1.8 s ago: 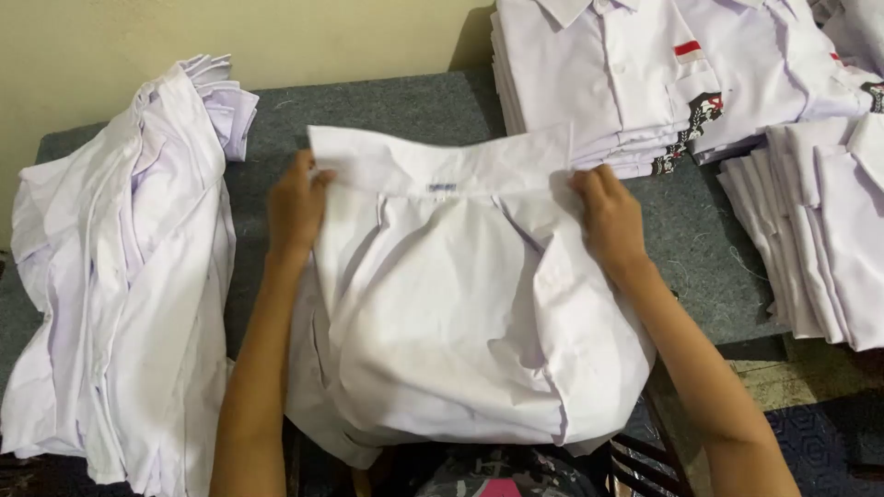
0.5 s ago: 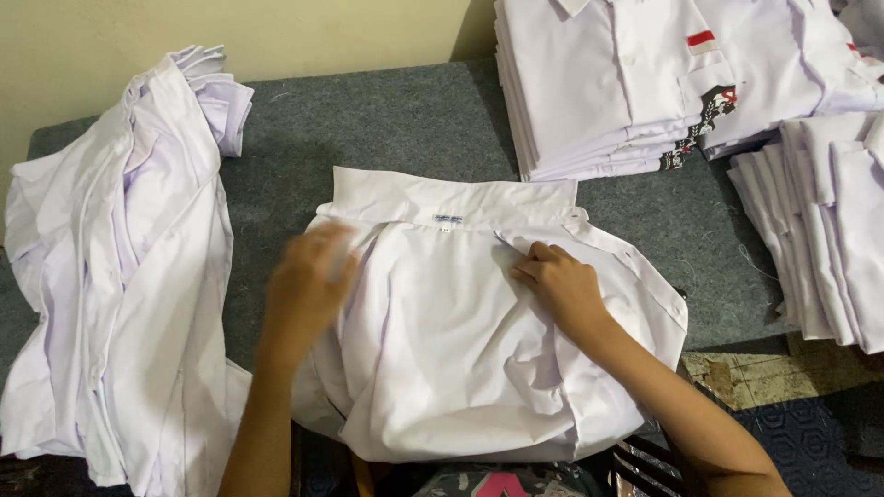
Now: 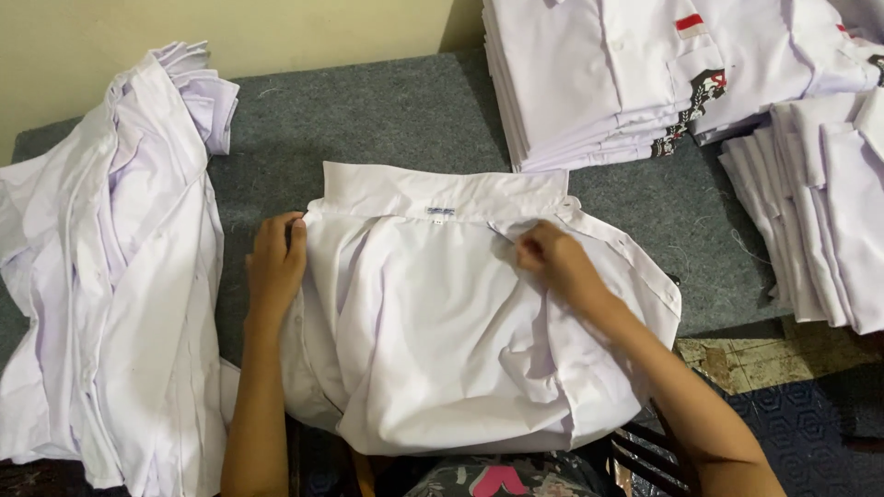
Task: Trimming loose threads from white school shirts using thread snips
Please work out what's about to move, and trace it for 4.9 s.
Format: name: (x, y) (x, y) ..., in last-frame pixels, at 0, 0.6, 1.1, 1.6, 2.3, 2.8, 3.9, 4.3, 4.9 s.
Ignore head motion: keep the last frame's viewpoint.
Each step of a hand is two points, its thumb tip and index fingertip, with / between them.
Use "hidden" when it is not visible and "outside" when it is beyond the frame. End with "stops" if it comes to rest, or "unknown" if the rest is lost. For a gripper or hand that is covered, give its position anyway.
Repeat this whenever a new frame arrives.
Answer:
white school shirt: (463, 311) (464, 308) (456, 312) (458, 313) (455, 332) (451, 330) (485, 272) (485, 278) (485, 266)
black and pink thread snips: hidden hidden hidden hidden (648, 274) (641, 270) (636, 119) (621, 152) (649, 155)
left hand: (300, 219)/(302, 217) (311, 215)/(307, 213) (264, 285)/(267, 271) (263, 284)/(267, 261) (299, 254)/(270, 194) (524, 214)/(494, 171) (565, 150)/(566, 139) (560, 153)/(544, 155) (565, 136)/(562, 139)
right hand: (515, 253)/(519, 244) (592, 191)/(602, 191) (624, 210)/(621, 205) (643, 218)/(629, 212) (609, 239)/(599, 220) (645, 289)/(659, 278) (610, 164)/(609, 142) (557, 207)/(594, 188) (575, 198)/(614, 182)

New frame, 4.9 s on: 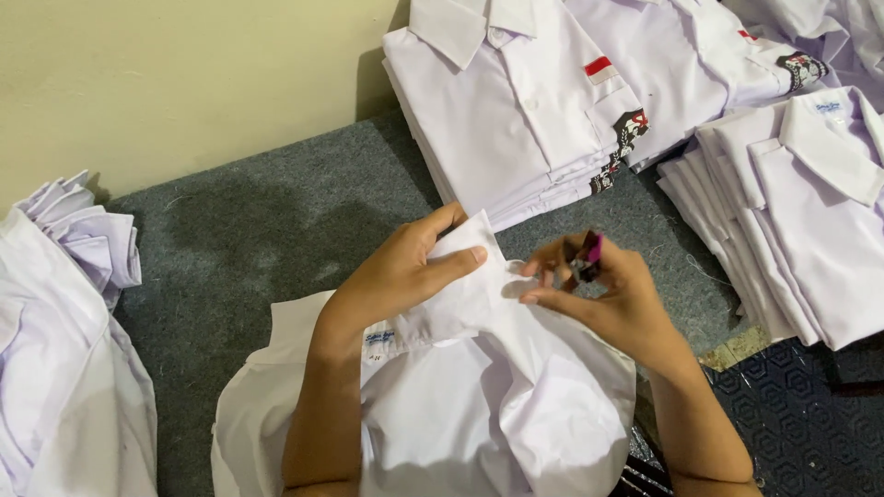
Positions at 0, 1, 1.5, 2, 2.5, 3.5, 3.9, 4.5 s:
white school shirt: (442, 384) (441, 383) (437, 385) (433, 373) (416, 366) (392, 365) (393, 369) (412, 360)
black and pink thread snips: (587, 257) (586, 232) (573, 229) (559, 235) (550, 284) (616, 344) (654, 319) (722, 271)
left hand: (493, 256)/(492, 249) (471, 249)/(466, 242) (470, 245)/(473, 228) (432, 210)/(436, 210) (320, 156)/(329, 168) (163, 176)/(166, 162) (174, 174)/(181, 172) (279, 150)/(277, 157)
right hand: (521, 299)/(558, 279) (533, 272)/(560, 255) (538, 267)/(550, 265) (517, 285)/(537, 263) (525, 328)/(534, 308) (596, 396)/(592, 379) (629, 362)/(624, 349) (684, 300)/(692, 292)

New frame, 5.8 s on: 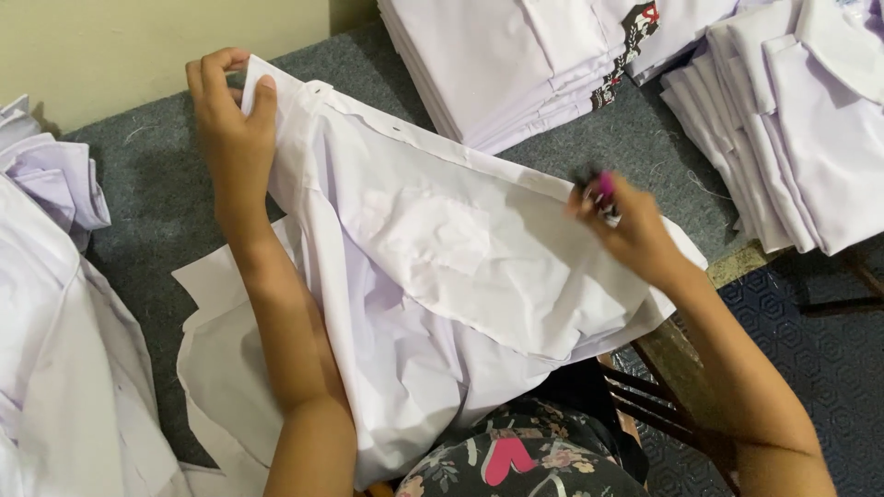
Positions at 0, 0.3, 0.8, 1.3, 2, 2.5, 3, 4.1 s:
white school shirt: (414, 290) (409, 287) (417, 308) (430, 315) (446, 304) (447, 320) (459, 326) (459, 318)
black and pink thread snips: (601, 195) (557, 192) (509, 337) (541, 315) (616, 120) (598, 170) (653, 191) (639, 138)
left hand: (262, 79)/(247, 59) (266, 82)/(264, 64) (392, 190)/(394, 158) (448, 222)/(436, 220) (445, 163)/(434, 160) (530, 156)/(573, 168) (496, 218)/(462, 223) (517, 207)/(484, 199)
right hand: (578, 212)/(576, 203) (537, 205)/(533, 188) (535, 359)/(532, 346) (536, 349)/(540, 325) (569, 164)/(592, 143) (553, 230)/(569, 201) (596, 272)/(642, 236) (586, 189)/(608, 149)

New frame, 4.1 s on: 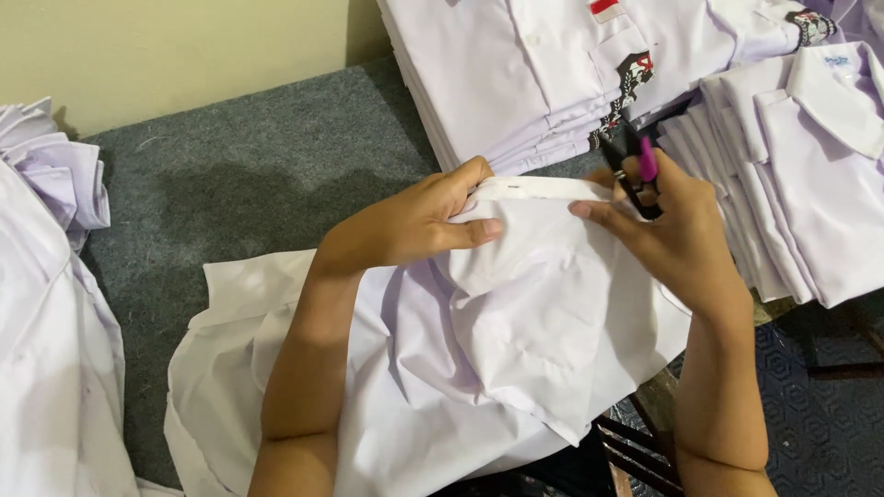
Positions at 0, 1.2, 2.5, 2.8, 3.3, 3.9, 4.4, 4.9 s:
black and pink thread snips: (633, 168) (590, 236) (548, 270) (542, 276) (545, 274) (561, 257) (544, 270) (544, 265)
left hand: (506, 225)/(475, 217) (513, 238)/(507, 192) (497, 221)/(492, 189) stops
right hand: (579, 216)/(602, 178) (520, 263)/(568, 255) (543, 299)/(537, 259) (544, 301)/(530, 265) (545, 295)/(534, 270) (559, 279)/(554, 252) (544, 295)/(534, 266) (543, 287)/(539, 263)

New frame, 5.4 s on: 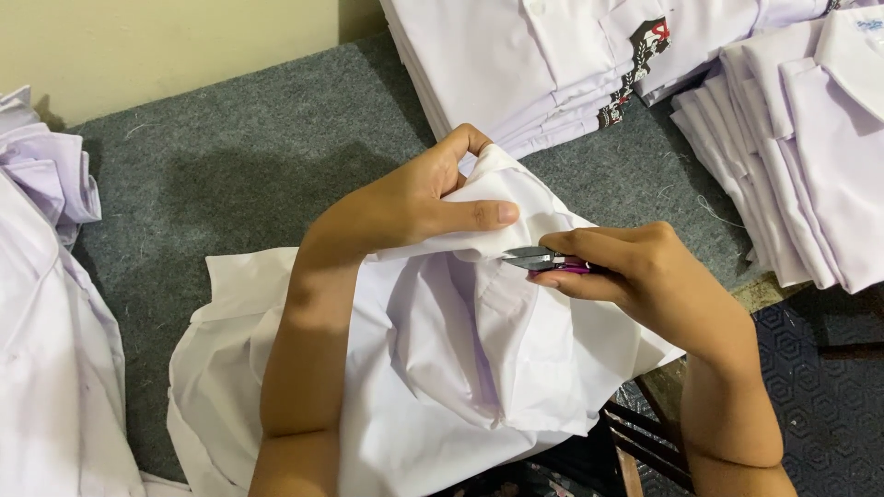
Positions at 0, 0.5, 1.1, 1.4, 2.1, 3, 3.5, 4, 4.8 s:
white school shirt: (442, 331) (441, 331) (442, 331) (441, 331) (447, 338) (457, 338) (460, 331) stops
black and pink thread snips: (547, 261) (556, 257) (544, 268) (594, 239) (570, 266) (604, 250) (567, 259) (561, 277) (563, 272)
left hand: (509, 213)/(501, 180) (509, 215)/(505, 179) (518, 208)/(509, 183) (509, 206)/(485, 193) (511, 209)/(500, 194) (491, 196)/(493, 201) (484, 188)/(498, 181) (502, 267)/(491, 188) (504, 251)/(484, 186)
right hand: (548, 289)/(544, 248) (557, 282)/(544, 245) (494, 276)/(517, 240) (568, 232)/(549, 225) (533, 243)/(518, 248) (560, 293)/(564, 240) (551, 289)/(564, 238) (545, 304)/(562, 259) (546, 286)/(577, 262)

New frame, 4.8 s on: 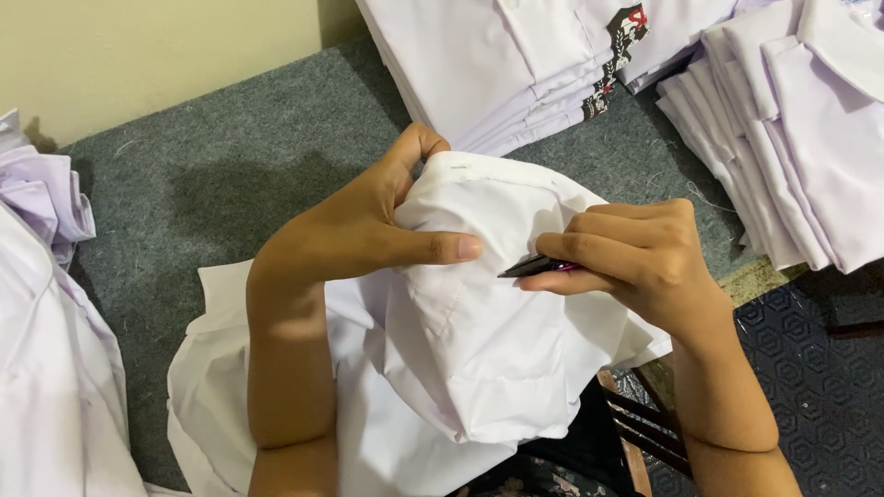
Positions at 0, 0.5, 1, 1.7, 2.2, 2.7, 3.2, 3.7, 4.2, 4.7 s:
white school shirt: (442, 331) (439, 331) (427, 322) (420, 325) (418, 325) (419, 325) (417, 324) (419, 324) (415, 326) (414, 328)
black and pink thread snips: (540, 266) (571, 204) (528, 230) (505, 239) (520, 236) (520, 248) (508, 248) (505, 252) (524, 227) (519, 255)
left hand: (475, 249)/(457, 185) (476, 241)/(457, 179) (460, 164)/(444, 134) (459, 155)/(428, 143) (470, 278)/(459, 287) (476, 280)/(457, 287) (473, 275)/(450, 241) (474, 271)/(462, 261) (467, 267)/(455, 269) (469, 275)/(454, 279)
right hand: (523, 282)/(554, 255) (556, 284)/(558, 185) (491, 247)/(503, 233) (476, 264)/(476, 248) (485, 258)/(482, 247) (484, 262)/(483, 250) (492, 249)/(493, 241) (507, 255)/(507, 250) (509, 265)/(530, 230) (501, 283)/(507, 253)

